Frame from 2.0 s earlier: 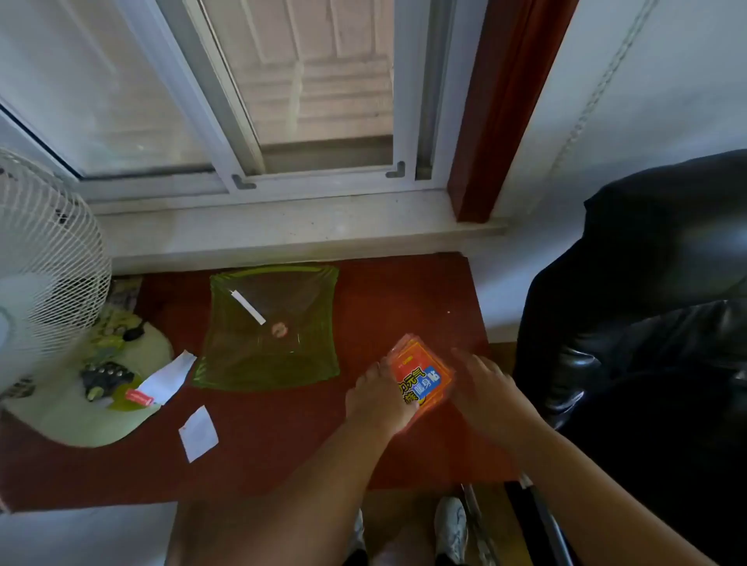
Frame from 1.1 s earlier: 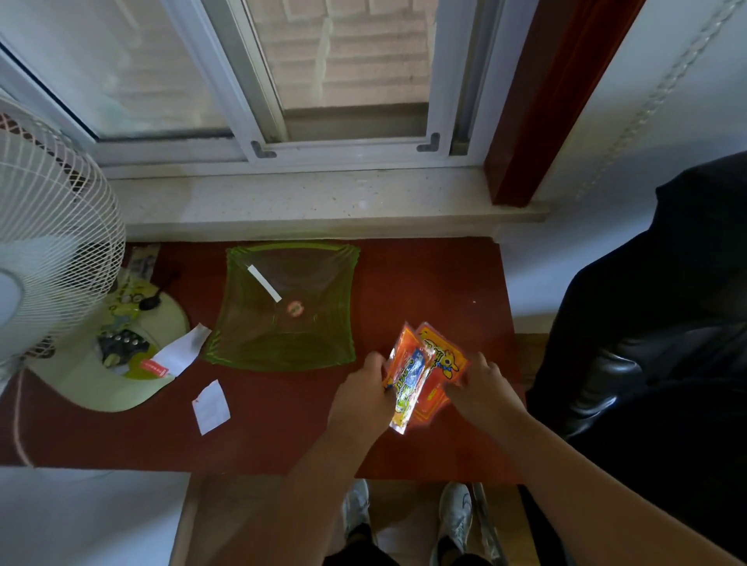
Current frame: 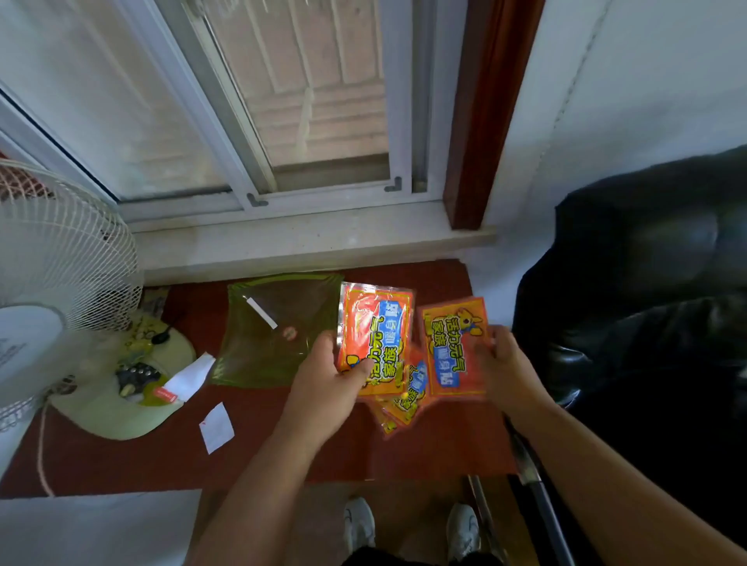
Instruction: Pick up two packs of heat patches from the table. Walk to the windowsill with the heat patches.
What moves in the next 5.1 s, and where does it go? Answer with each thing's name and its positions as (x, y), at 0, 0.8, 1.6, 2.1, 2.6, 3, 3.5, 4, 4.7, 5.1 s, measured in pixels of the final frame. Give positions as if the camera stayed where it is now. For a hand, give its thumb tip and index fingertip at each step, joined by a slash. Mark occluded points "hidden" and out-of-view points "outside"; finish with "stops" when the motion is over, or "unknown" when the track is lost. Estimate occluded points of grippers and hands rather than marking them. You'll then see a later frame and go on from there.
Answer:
orange heat patch pack: (375, 340) (476, 318) outside hidden hidden hidden hidden hidden hidden hidden
orange heat patch pack: (456, 348) (620, 361) hidden hidden hidden hidden hidden hidden hidden hidden
left hand: (369, 359)/(357, 344) (458, 316)/(463, 287) outside unknown
right hand: (465, 338)/(465, 338) (624, 374)/(649, 353) unknown

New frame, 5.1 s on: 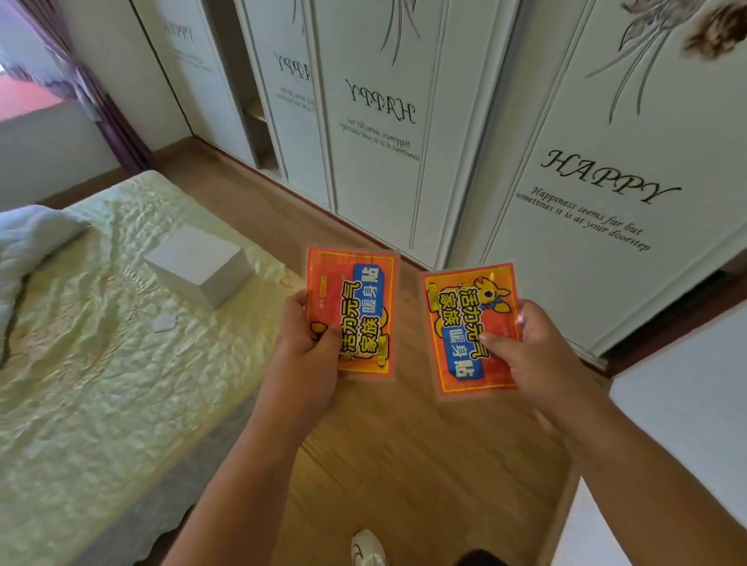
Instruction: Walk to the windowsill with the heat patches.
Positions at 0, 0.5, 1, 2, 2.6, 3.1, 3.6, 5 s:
orange heat patch pack: (351, 313) (338, 235) (359, 165) (291, 89) (279, 50) (264, 50) (206, 27) (146, 10)
orange heat patch pack: (473, 330) (427, 235) (422, 152) (343, 89) (317, 49) (298, 49) (244, 30) (178, 14)
left hand: (335, 327)/(336, 295) (325, 247)/(324, 218) (350, 175)/(347, 155) (285, 96)/(280, 80) (276, 60)/(272, 43) (263, 59)/(258, 43) (204, 36)/(198, 21) (145, 15)/(140, 6)
right hand: (478, 325)/(483, 310) (430, 233)/(432, 220) (422, 150)/(425, 140) (345, 87)/(345, 82) (319, 48)/(315, 42) (299, 48)/(296, 42) (246, 29)/(243, 24) (180, 13)/(177, 8)

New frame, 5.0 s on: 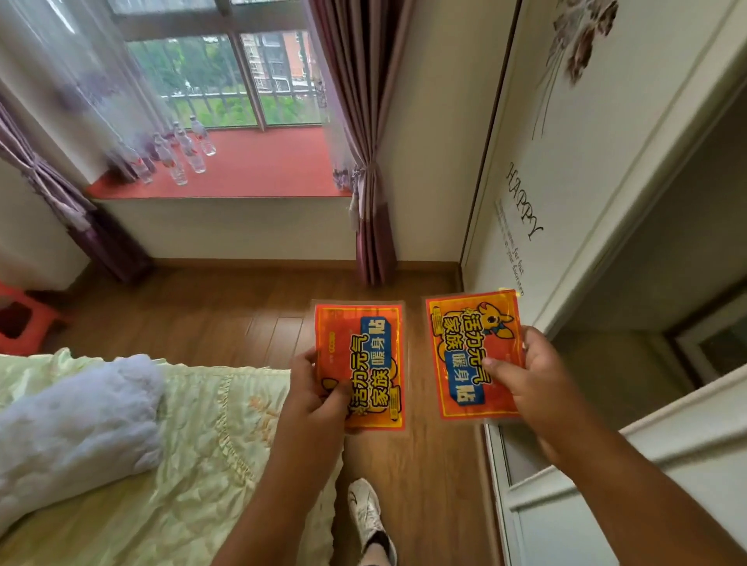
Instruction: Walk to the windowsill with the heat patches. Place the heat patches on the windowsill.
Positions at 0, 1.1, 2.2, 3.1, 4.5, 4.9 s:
orange heat patch pack: (360, 365) (285, 209) (305, 139) (242, 119) (267, 90) (266, 95)
orange heat patch pack: (476, 356) (355, 195) (344, 128) (273, 108) (280, 81) (272, 84)
left hand: (346, 380)/(347, 354) (277, 212)/(271, 194) (299, 136)/(292, 123) (234, 115)/(229, 106) (260, 89)/(262, 83) (260, 94)/(262, 89)
right hand: (483, 357)/(486, 337) (359, 197)/(359, 185) (346, 129)/(345, 118) (274, 108)/(273, 100) (279, 83)/(280, 78) (269, 80)/(273, 82)

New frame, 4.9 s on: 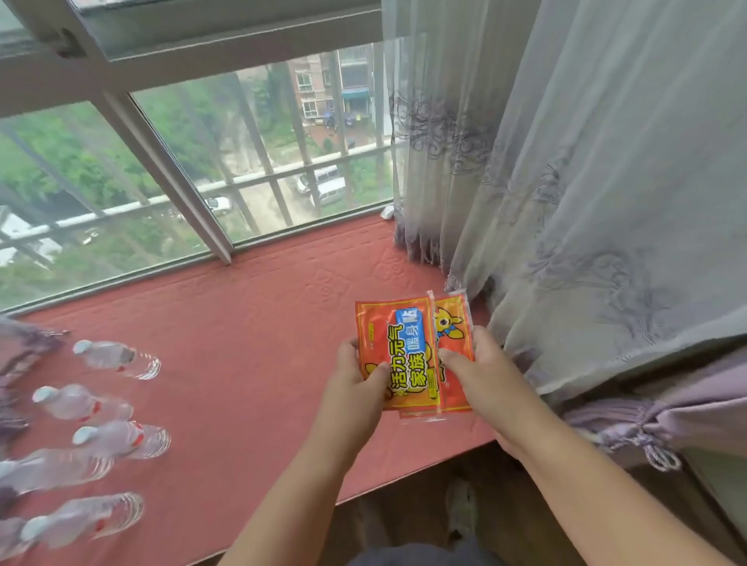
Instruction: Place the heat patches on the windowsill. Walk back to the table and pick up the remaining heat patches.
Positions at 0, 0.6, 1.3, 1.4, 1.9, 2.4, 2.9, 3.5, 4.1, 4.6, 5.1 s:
orange heat patch pack: (397, 355) (415, 348) (443, 353) (445, 356) (460, 367) (473, 364) (483, 357) stops
left hand: (382, 364)/(378, 340) (407, 361)/(382, 323) (429, 362)/(410, 331) (430, 363)/(414, 336) (448, 373)/(439, 360) (460, 369)/(455, 358) (467, 359)/(453, 346) (453, 334)/(446, 317) (697, 492)/(699, 444) unknown
right hand: (436, 343)/(436, 331) (427, 353)/(427, 332) (458, 363)/(465, 331) (456, 366)/(462, 333) (471, 376)/(474, 352) (479, 373)/(485, 351) (478, 363)/(487, 347) (506, 348)/(525, 326) outside unknown

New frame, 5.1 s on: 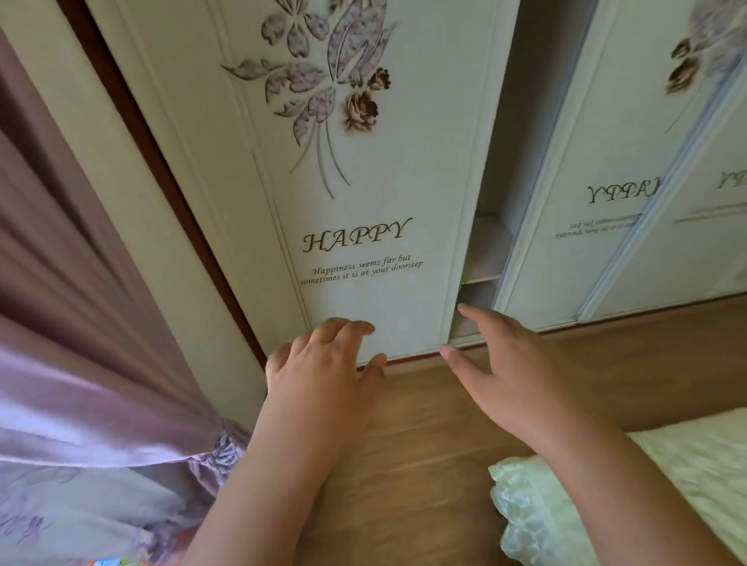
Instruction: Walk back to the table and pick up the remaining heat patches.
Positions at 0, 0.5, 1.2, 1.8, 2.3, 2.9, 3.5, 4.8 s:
left hand: (380, 347)/(373, 317) (433, 238)/(439, 221) (450, 206)/(452, 196) (544, 166)/(544, 160) (645, 171)/(653, 166) (681, 141)/(693, 139) outside outside
right hand: (445, 338)/(461, 296) (481, 238)/(510, 214) (495, 214)/(523, 207) (580, 166)/(604, 161) (687, 182)/(726, 185) (712, 149)/outside outside outside

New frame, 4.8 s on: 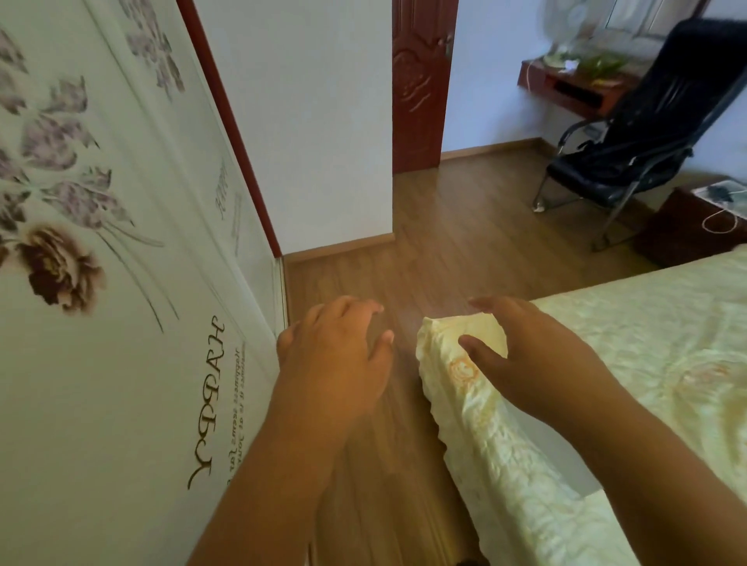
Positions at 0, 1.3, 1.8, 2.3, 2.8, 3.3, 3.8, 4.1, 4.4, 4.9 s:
left hand: (388, 325)/(380, 299) (353, 149)/(345, 145) (344, 108)/(342, 104) (367, 92)/(366, 88) (408, 66)/(405, 63) (448, 49)/(452, 48) (459, 42)/(464, 40) (479, 41)/(484, 40) (506, 29)/(509, 27) (524, 24)/(526, 22)
right hand: (451, 333)/(462, 296) (383, 144)/(392, 131) (370, 110)/(383, 96) (389, 92)/(403, 82) (428, 64)/(441, 54) (466, 53)/(482, 45) (473, 47)/(490, 41) (493, 46)/(509, 40) (521, 31)/(536, 25) (537, 25)/(550, 20)

